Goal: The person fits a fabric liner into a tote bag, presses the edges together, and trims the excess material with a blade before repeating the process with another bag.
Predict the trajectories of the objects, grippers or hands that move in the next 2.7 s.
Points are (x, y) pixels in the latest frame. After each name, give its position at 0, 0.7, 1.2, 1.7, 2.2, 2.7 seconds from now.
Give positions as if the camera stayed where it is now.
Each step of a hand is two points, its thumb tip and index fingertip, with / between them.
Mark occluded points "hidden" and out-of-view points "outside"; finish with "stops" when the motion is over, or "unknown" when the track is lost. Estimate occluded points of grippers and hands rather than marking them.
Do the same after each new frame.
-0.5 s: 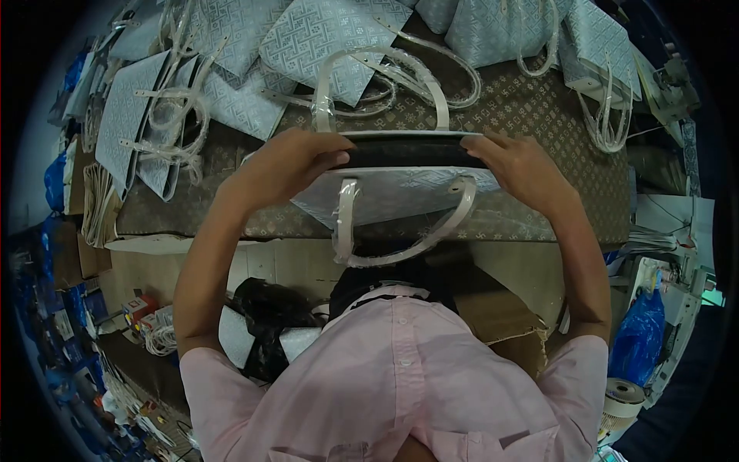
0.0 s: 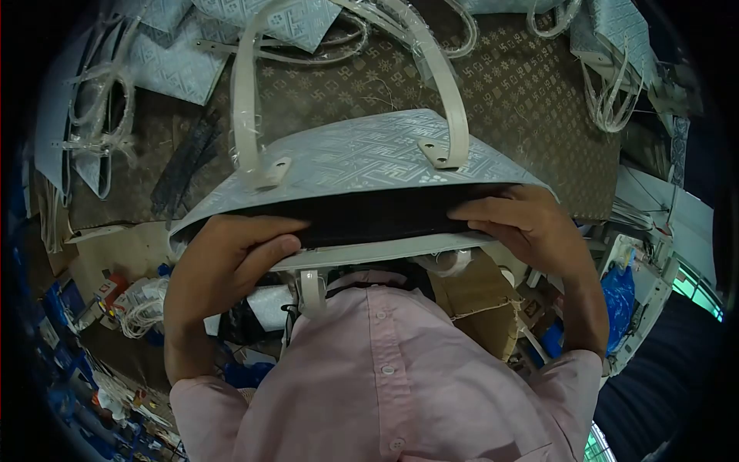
light blue patterned tote bag with white handles: (369, 194) (341, 209) (368, 210) (378, 219) (366, 207) (361, 195)
left hand: (294, 243)/(299, 227) (289, 250)/(294, 244) (299, 267)/(302, 259) (302, 276)/(303, 267) (311, 238)/(313, 225) (234, 214)/(210, 210)
right hand: (474, 225)/(457, 207) (464, 235)/(458, 224) (469, 240)/(463, 230) (482, 245)/(477, 237) (457, 209)/(460, 190) (492, 215)/(524, 220)

